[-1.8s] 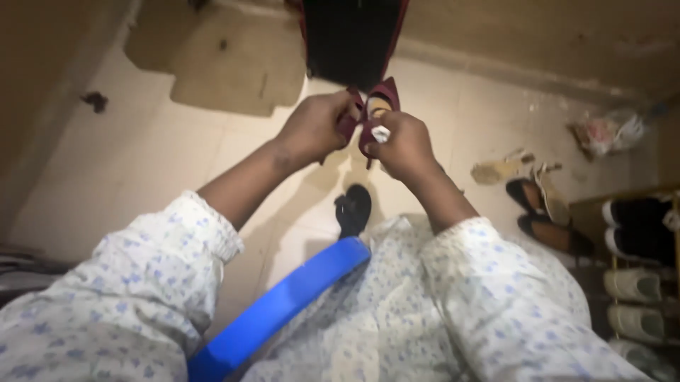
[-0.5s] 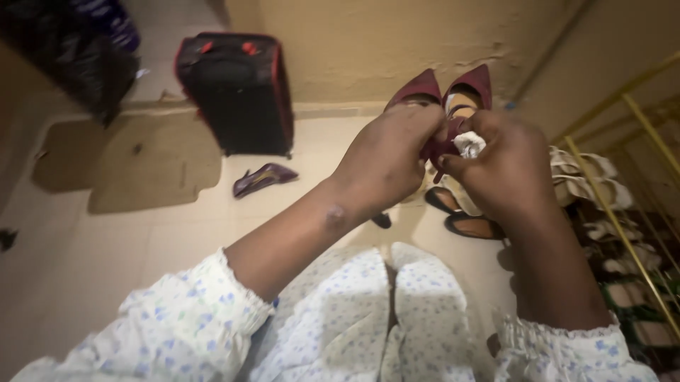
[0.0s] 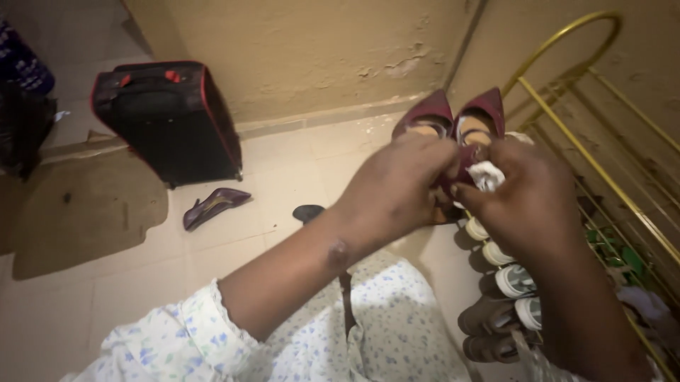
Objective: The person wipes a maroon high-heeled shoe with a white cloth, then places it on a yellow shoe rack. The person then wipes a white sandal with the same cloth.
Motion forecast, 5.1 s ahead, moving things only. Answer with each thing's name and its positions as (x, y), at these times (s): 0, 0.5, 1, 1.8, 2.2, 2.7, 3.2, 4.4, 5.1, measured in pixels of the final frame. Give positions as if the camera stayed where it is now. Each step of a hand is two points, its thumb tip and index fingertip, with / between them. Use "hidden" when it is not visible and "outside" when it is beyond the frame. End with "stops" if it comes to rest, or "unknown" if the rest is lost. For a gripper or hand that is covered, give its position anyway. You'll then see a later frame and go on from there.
maroon pointed high-heeled shoe: (425, 122) (615, 155) outside hidden outside outside outside outside outside
maroon pointed high-heeled shoe: (477, 127) (572, 167) (675, 223) outside outside outside outside outside outside
crumpled white cloth: (486, 175) (567, 228) (670, 282) outside outside outside outside outside outside
left hand: (445, 193)/(444, 175) (507, 225)/(523, 220) (600, 247)/(618, 247) outside outside outside outside outside outside
right hand: (456, 191)/(473, 160) (528, 236)/(561, 211) (621, 274)/(671, 258) outside outside outside outside outside outside

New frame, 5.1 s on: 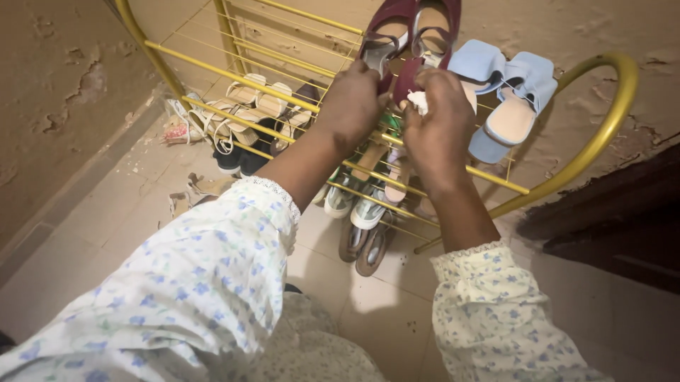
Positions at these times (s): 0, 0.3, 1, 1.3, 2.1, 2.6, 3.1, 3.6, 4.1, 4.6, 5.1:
maroon pointed high-heeled shoe: (385, 37) (380, 46) (395, 42) (412, 36) (410, 16) outside outside outside (442, 38) (456, 37) (449, 37)
maroon pointed high-heeled shoe: (430, 42) (429, 51) (438, 28) (455, 15) outside outside (350, 28) (366, 42) (370, 43) (382, 41) (385, 43)
crumpled white cloth: (418, 102) (421, 100) (426, 83) (438, 73) (427, 39) (361, 49) (350, 86) (386, 125) (404, 104) stops
left hand: (386, 102)/(377, 86) (371, 92)/(363, 88) (391, 101)/(383, 92) (416, 99)/(416, 98) (412, 101)/(397, 72) (355, 63)/(334, 35) (344, 96)/(341, 47) (366, 93)/(353, 45) (364, 95)/(357, 52) (359, 101)/(354, 59) (376, 114)/(365, 71)
right hand: (410, 108)/(421, 82) (412, 106)/(424, 82) (412, 89)/(429, 63) (424, 79)/(440, 49) (407, 52)/(429, 12) (349, 59)/(359, 20) (346, 93)/(344, 60) (381, 131)/(390, 94) (402, 109)/(412, 80) (412, 108)/(415, 93) (408, 113)/(412, 100)

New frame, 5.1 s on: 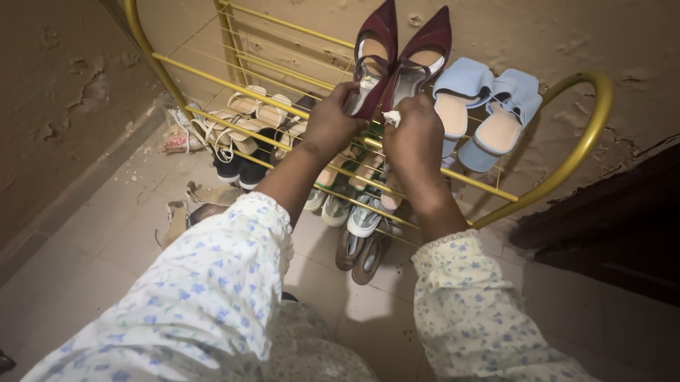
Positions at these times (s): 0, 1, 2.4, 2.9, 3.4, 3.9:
maroon pointed high-heeled shoe: (419, 64) (414, 70) (412, 83) (414, 77) (404, 73) (401, 66)
crumpled white cloth: (392, 118) (395, 122) (437, 70) (430, 78) (429, 78) (413, 85)
left hand: (366, 128)/(355, 87) (356, 120)/(352, 106) (358, 69)/(351, 65) (362, 76)/(344, 74) (362, 76)/(338, 74) (368, 80)/(346, 80)
right hand: (396, 126)/(399, 115) (403, 129)/(403, 114) (439, 77)/(441, 62) (430, 80)/(436, 65) (428, 82)/(431, 67) (420, 89)/(419, 73)

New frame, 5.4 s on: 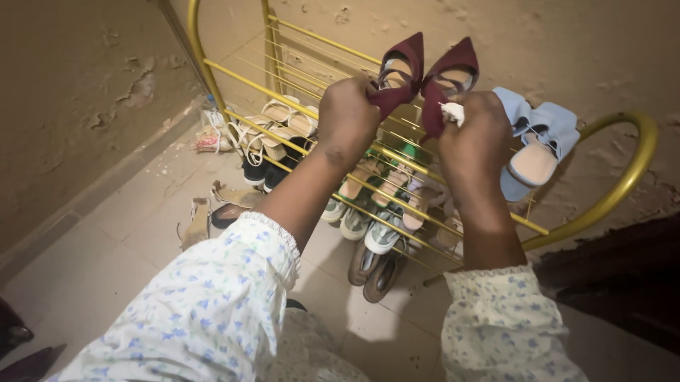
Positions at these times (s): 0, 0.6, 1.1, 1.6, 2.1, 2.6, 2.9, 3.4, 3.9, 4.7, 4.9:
maroon pointed high-heeled shoe: (447, 83) (410, 94) (382, 122) (380, 131) (381, 115) (371, 82) (383, 86) (381, 85) (387, 65) (355, 82) (355, 82)
maroon pointed high-heeled shoe: (395, 79) (354, 92) (331, 122) (333, 139) (333, 138) (325, 148) (330, 146) (329, 154) (329, 155) (324, 176) (321, 152)
crumpled white cloth: (453, 112) (438, 109) (420, 129) (422, 136) (422, 122) (402, 63) (401, 61) (392, 55) (377, 88) (340, 149) (341, 175)
left hand: (373, 106)/(373, 95) (334, 133)/(328, 116) (316, 176)/(308, 155) (320, 195)/(312, 181) (321, 190)/(309, 176) (316, 189)/(307, 172) (319, 188)/(309, 173) (320, 193)/(312, 180) (322, 195)/(314, 181) (319, 188)/(317, 175) (320, 189)/(328, 168)
right hand: (453, 117)/(455, 102) (434, 113)/(436, 99) (419, 135)/(417, 122) (424, 147)/(423, 133) (419, 127)/(418, 114) (400, 73)/(402, 67) (400, 78)/(407, 70) (390, 74)/(402, 62) (381, 102)/(382, 89) (338, 169)/(328, 143) (343, 189)/(322, 164)

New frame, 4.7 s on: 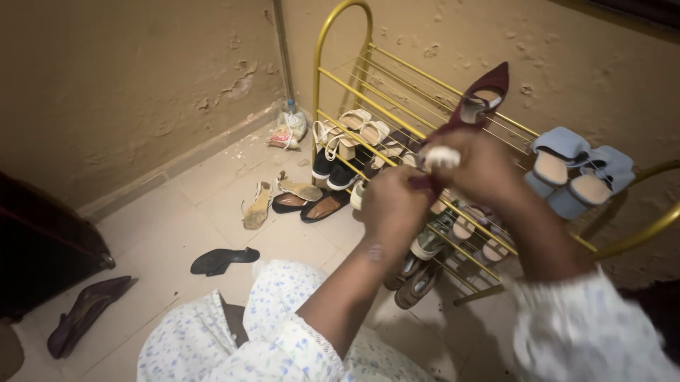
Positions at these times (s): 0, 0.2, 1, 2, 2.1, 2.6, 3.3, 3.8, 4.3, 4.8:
maroon pointed high-heeled shoe: (425, 178) (434, 157) (468, 158) (515, 114) (505, 120) (509, 125) (506, 125) (507, 124) (517, 117) (517, 117)
crumpled white cloth: (441, 158) (443, 180) (509, 161) (509, 152) (497, 150) (481, 156) (485, 162) (482, 162) (475, 138) (456, 129)
left hand: (424, 186)/(422, 176) (430, 187)/(437, 171) (483, 171)/(464, 137) (466, 205)/(458, 182) (466, 206)/(459, 181) (466, 205)/(458, 178) (468, 201)/(460, 177) (474, 202)/(466, 177) (471, 202)/(463, 176) (463, 197)/(459, 173)
right hand: (436, 175)/(430, 151) (443, 192)/(428, 168) (478, 190)/(488, 149) (496, 168)/(503, 143) (487, 166)/(486, 140) (474, 164)/(472, 155) (477, 175)/(479, 156) (479, 169)/(479, 156) (467, 149)/(476, 124) (461, 139)/(460, 125)

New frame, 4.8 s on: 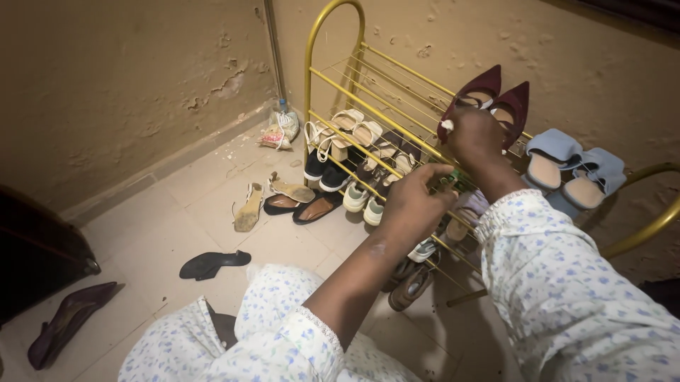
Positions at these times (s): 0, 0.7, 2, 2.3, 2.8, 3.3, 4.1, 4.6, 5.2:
maroon pointed high-heeled shoe: (475, 95) (474, 105) (473, 94) (484, 96) (490, 97) (476, 113) (476, 113) hidden hidden
maroon pointed high-heeled shoe: (509, 115) (507, 126) (516, 135) (516, 135) (516, 135) (516, 135) (516, 135) hidden hidden
crumpled white cloth: (447, 125) (498, 143) (433, 124) (445, 127) (461, 127) (457, 109) (254, 139) (184, 216) (182, 245)
left hand: (453, 196)/(449, 171) (456, 196)/(451, 171) (455, 185)/(449, 159) (458, 187)/(451, 161) (462, 185)/(456, 158) (437, 172)/(431, 146) (267, 205)/(267, 195) (178, 236)/(180, 225) (164, 249)/(161, 243)
right hand: (452, 136)/(452, 122) (487, 154)/(505, 140) (433, 137)/(439, 119) (451, 139)/(456, 127) (456, 144)/(464, 126) (444, 117)/(454, 109) (239, 136)/(251, 134) (162, 194)/(168, 194) (175, 221)/(169, 227)

